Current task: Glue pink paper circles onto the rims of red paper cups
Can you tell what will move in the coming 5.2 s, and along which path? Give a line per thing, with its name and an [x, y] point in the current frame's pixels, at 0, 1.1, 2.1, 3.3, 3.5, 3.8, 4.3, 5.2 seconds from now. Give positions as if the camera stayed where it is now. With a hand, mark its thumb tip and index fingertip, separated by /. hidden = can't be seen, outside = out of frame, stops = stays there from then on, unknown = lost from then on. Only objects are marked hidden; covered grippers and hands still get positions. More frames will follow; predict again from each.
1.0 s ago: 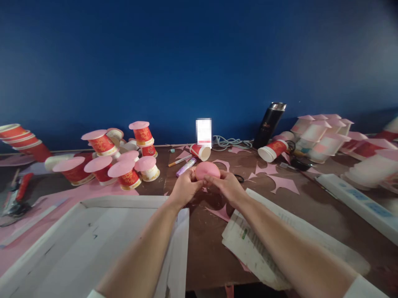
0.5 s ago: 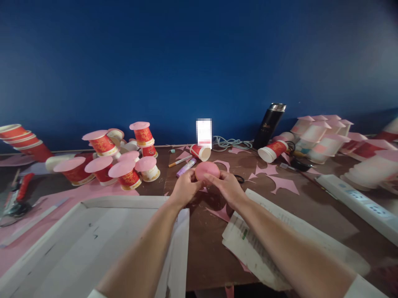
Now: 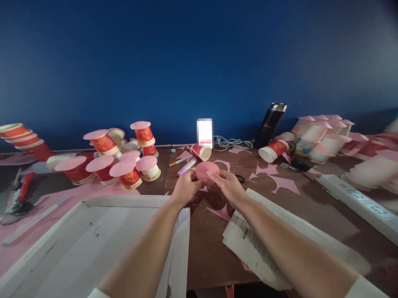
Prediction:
pink paper circle: [208, 171] [204, 167] [207, 178] [194, 177] stops
red paper cup: [201, 152] [201, 152] [201, 152] [205, 151] [208, 154] [212, 196] [204, 204] [214, 190]
purple glue stick: [187, 166] [187, 166] [187, 166] [187, 166] [187, 166] [187, 166] [188, 156] [228, 160]
purple glue stick cap: [180, 172] [180, 172] [180, 172] [180, 172] [182, 171] [180, 169] [179, 162] [212, 163]
left hand: [211, 180]/[207, 174] [203, 174]/[202, 173] [200, 169]/[200, 178] [182, 175]/[181, 169] [181, 175]/[181, 171] [179, 171]/[180, 168] [179, 162]/[178, 162] [205, 174]/[207, 161]
right hand: [208, 174]/[207, 180] [209, 175]/[207, 172] [212, 175]/[208, 165] [220, 149]/[219, 145] [221, 152]/[224, 153] [208, 174]/[211, 180] [204, 185]/[206, 189] [217, 167]/[213, 159]

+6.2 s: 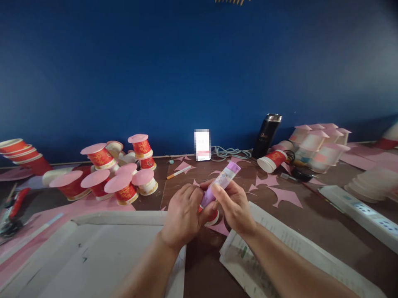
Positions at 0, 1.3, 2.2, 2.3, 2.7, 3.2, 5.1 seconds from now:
red paper cup: [212, 217] [212, 217] [208, 206] [208, 206] [208, 206] [207, 206] [207, 210]
purple glue stick: [222, 181] [237, 166] [224, 176] [223, 177] [222, 177] [220, 181] [209, 191]
purple glue stick cap: [208, 199] [178, 187] [173, 189] stops
left hand: [213, 203]/[206, 200] [180, 188]/[174, 191] [213, 217]/[207, 189] [213, 216]/[209, 190] [215, 215]/[208, 190] [214, 215]/[208, 192] [212, 214]/[208, 201]
right hand: [213, 183]/[206, 186] [227, 168]/[225, 164] [214, 184]/[215, 180] [213, 185]/[215, 182] [213, 186]/[215, 184] [216, 192]/[217, 190] [201, 203]/[203, 200]

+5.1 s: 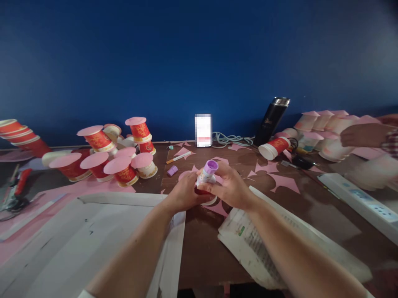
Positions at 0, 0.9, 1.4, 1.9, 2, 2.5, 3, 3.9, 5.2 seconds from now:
red paper cup: [205, 191] [207, 188] [205, 190] [205, 190] [204, 190] [203, 191] [204, 191] [204, 189] [203, 177]
purple glue stick: [208, 173] [222, 159] [209, 169] [208, 171] [208, 171] [206, 172] [207, 169] [209, 167] [219, 157]
left hand: [210, 196]/[207, 185] [212, 197]/[208, 179] [213, 197]/[209, 178] [212, 197]/[208, 180] [211, 197]/[208, 180] [211, 197]/[210, 184] [211, 197]/[209, 178] [211, 197]/[208, 179] [206, 183]/[200, 170]
right hand: [199, 184]/[201, 182] [212, 168]/[211, 160] [204, 177]/[202, 169] [200, 179]/[197, 168] [201, 181]/[197, 168] [200, 183]/[200, 170] [201, 178]/[200, 168] [206, 178]/[203, 168] [212, 166]/[214, 158]

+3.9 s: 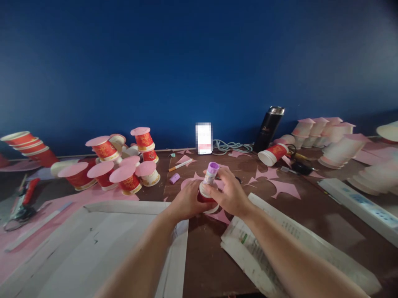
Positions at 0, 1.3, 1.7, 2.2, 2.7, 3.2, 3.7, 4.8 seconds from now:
red paper cup: [206, 196] [204, 184] [204, 185] [205, 184] [205, 178] [209, 176] [212, 180] [210, 179]
purple glue stick: [210, 175] [220, 165] [221, 167] [226, 164] [234, 162] [235, 161] [227, 161] [215, 160]
left hand: [213, 204]/[210, 186] [208, 189]/[201, 177] [206, 190]/[202, 176] [210, 190]/[201, 176] [212, 179]/[203, 171] [215, 180]/[205, 170] [217, 184]/[208, 175] [215, 185]/[208, 177]
right hand: [208, 185]/[205, 175] [214, 173]/[215, 165] [214, 175]/[214, 168] [218, 169]/[221, 166] [224, 166]/[228, 159] [225, 166]/[229, 157] [220, 169]/[222, 162] [213, 167]/[215, 159]

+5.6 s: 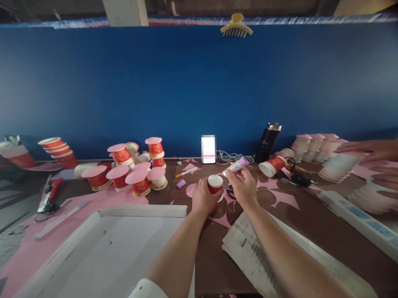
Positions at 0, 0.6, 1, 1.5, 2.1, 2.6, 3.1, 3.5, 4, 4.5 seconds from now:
purple glue stick: [236, 166] [232, 170] [228, 171] [226, 171] [229, 169] [228, 170] [228, 170] [233, 169] [216, 170] [227, 166]
right hand: [228, 170]/[230, 164] [224, 175]/[228, 173] [222, 176]/[224, 172] [220, 179]/[221, 174] [224, 174]/[225, 171] [221, 176]/[223, 169] [220, 179]/[223, 173] [226, 174]/[229, 171] [215, 178]/[215, 171] [221, 173]/[224, 170]

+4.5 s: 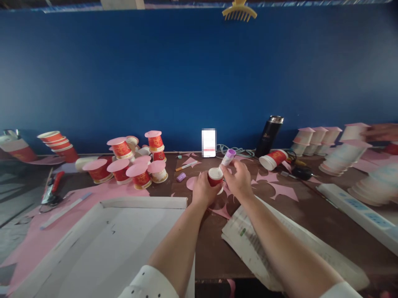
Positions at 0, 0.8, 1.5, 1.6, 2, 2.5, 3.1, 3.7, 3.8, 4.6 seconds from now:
purple glue stick: [227, 159] [215, 163] [218, 164] [222, 164] [237, 158] [228, 162] [229, 164] [226, 167] [228, 167] [237, 161]
right hand: [222, 166]/[224, 162] [212, 171]/[215, 170] [214, 172]/[218, 171] [218, 170]/[222, 168] [228, 162]/[232, 160] [221, 169]/[226, 168] [222, 171]/[226, 169] [220, 173]/[223, 171] [222, 172]/[225, 170] [228, 166]/[231, 165]

